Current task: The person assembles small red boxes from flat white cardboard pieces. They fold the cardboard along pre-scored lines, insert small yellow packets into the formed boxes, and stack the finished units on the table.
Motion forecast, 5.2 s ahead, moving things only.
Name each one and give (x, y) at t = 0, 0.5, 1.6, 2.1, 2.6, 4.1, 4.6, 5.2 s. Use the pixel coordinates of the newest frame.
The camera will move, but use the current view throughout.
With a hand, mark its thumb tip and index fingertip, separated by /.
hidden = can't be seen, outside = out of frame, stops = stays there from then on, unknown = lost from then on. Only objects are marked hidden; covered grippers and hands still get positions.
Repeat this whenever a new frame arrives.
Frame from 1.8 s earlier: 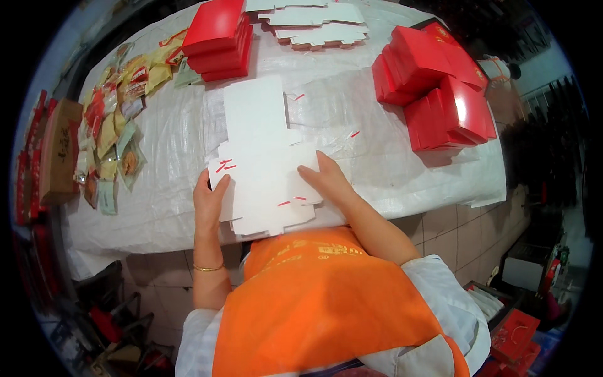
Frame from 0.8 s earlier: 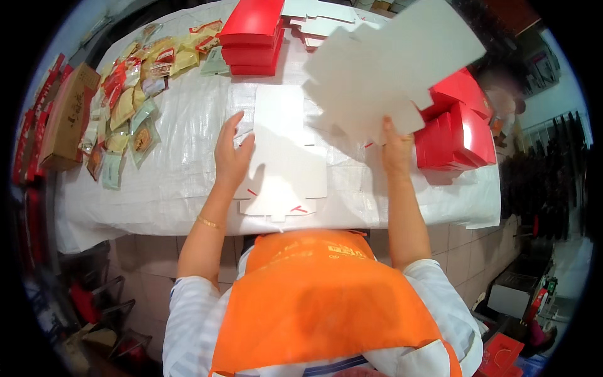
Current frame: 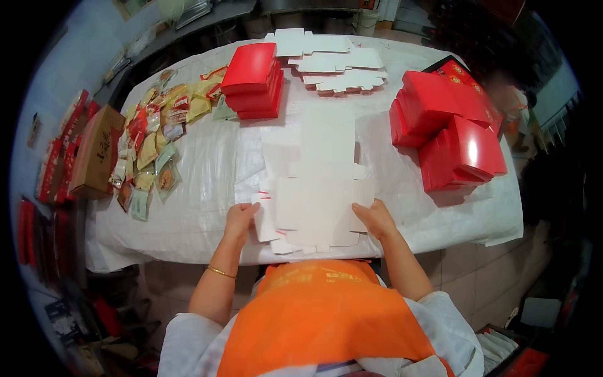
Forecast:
white and red cardboard box blank: (325, 184) (408, 125) (305, 194) (297, 192) (293, 187) stops
white and red cardboard box blank: (280, 174) (322, 69) (246, 186) stops
left hand: (260, 207)/(256, 207) (285, 119)/(282, 112) (261, 232)/(265, 216) (289, 242)/(295, 230) (291, 234)/(293, 228) (295, 245)/(292, 244) (301, 244)/(294, 241) (256, 222)/(265, 208)
right hand: (354, 207)/(353, 203) (407, 186)/(406, 181) (333, 199)/(329, 192) (326, 199)/(326, 193) (317, 234)/(316, 225) (298, 249)/(303, 244) (306, 247)/(304, 242) (316, 241)/(314, 234)

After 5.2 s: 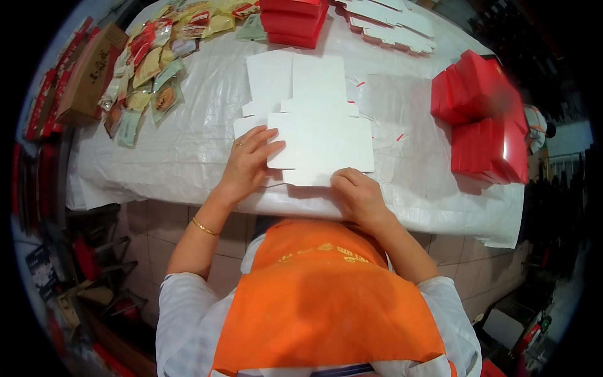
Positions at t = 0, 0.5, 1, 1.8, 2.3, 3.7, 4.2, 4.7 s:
white and red cardboard box blank: (319, 127) (323, 138) (323, 141) (323, 134) (343, 136) (330, 141) (326, 150) (334, 143)
left hand: (265, 162)/(281, 146) (311, 182)/(321, 178) (313, 185)/(321, 181) (321, 168)/(324, 158) (316, 174)/(321, 173) (309, 197)/(317, 190) (310, 204)/(319, 197) (321, 189)/(321, 186)
right hand: (334, 195)/(336, 187) (359, 204)/(359, 192) (342, 200)/(341, 195) (343, 185)/(348, 179) (340, 184)/(335, 179) (327, 201)/(330, 198) (334, 209)/(339, 205) (345, 201)/(349, 198)

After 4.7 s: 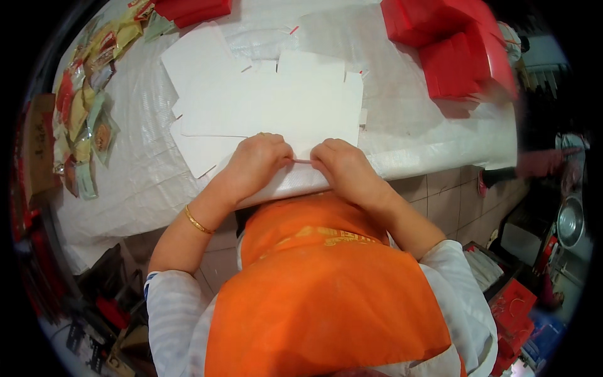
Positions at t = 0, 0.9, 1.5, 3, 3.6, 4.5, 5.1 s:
white and red cardboard box blank: (283, 107) (274, 106) (276, 104) (275, 103) (275, 102) (296, 120) (296, 118)
left hand: (285, 162)/(284, 159) (253, 166)/(258, 141) (268, 162)/(267, 141) (265, 144)/(265, 135) (262, 143)/(267, 134) (236, 129)/(239, 104) (240, 102)/(252, 86)
right hand: (316, 166)/(319, 161) (307, 163)/(305, 158) (310, 156)/(312, 150) (311, 133)/(317, 131) (311, 135)/(315, 132) (331, 136)/(313, 122) (348, 161)/(318, 142)

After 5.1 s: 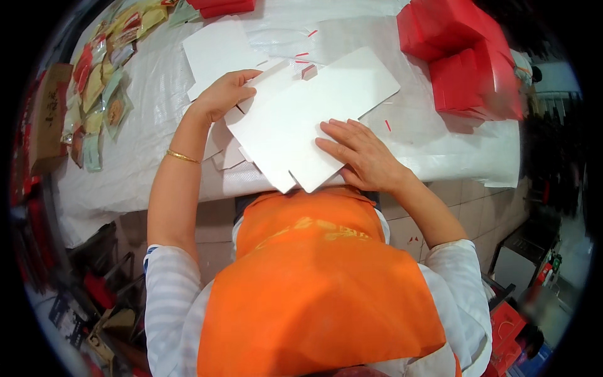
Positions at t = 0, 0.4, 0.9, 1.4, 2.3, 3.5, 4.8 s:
white and red cardboard box blank: (306, 115) (306, 115) (294, 113) (294, 112) (291, 108) (288, 91) (296, 104)
left hand: (254, 94)/(268, 81) (246, 85)/(256, 71) (248, 178)/(253, 164) (250, 171)/(256, 161) (263, 164)/(259, 148) (260, 136)/(250, 127) (274, 162)/(276, 161)
right hand: (352, 162)/(325, 139) (327, 155)/(317, 145) (316, 155)/(304, 146) (314, 157)/(304, 149) (302, 143)/(302, 136) (285, 124)/(294, 111) (306, 155)/(310, 148)

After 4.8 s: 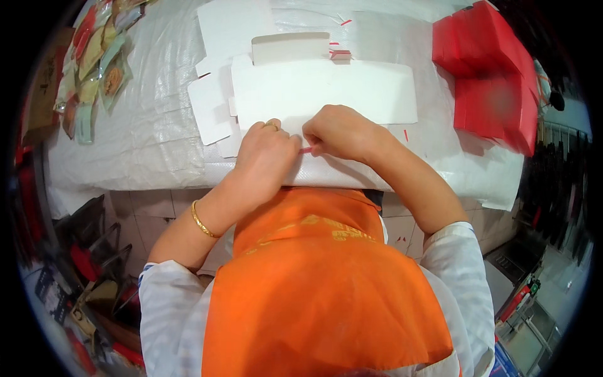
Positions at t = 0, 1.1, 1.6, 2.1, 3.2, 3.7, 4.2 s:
white and red cardboard box blank: (316, 94) (287, 87) (278, 88) (276, 86) (306, 102) (303, 102) (289, 59)
left hand: (283, 153)/(285, 153) (228, 134)/(224, 130) (279, 140)/(278, 132) (280, 121)/(278, 117) (251, 109)/(264, 98) (274, 119)/(287, 104) (283, 96)/(265, 82)
right hand: (318, 151)/(323, 144) (309, 136)/(310, 127) (297, 135)/(299, 127) (291, 117)/(298, 117) (345, 109)/(332, 95) (339, 113)/(326, 98) (318, 86)/(325, 71)

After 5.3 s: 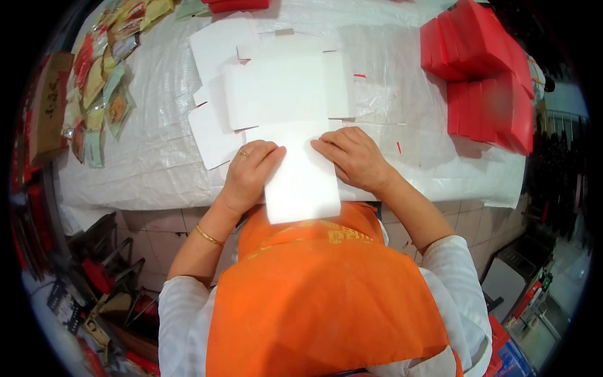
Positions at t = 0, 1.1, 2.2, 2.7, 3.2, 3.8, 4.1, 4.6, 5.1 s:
white and red cardboard box blank: (292, 118) (289, 103) (297, 107) (288, 95) (290, 94) (278, 93) (272, 92) (273, 87) (277, 86)
left hand: (275, 166)/(282, 151) (268, 148)/(270, 137) (295, 193)/(303, 187) (294, 182)/(299, 177) (297, 177)/(303, 170) (302, 173)/(301, 167) (300, 170)/(301, 163) (295, 165)/(298, 155) (248, 115)/(232, 96)
right hand: (336, 155)/(320, 145) (326, 154)/(324, 139) (337, 188)/(333, 181) (332, 179)/(327, 171) (320, 171)/(320, 166) (330, 168)/(332, 161) (328, 154)/(333, 150) (326, 152)/(333, 142) (329, 120)/(341, 104)

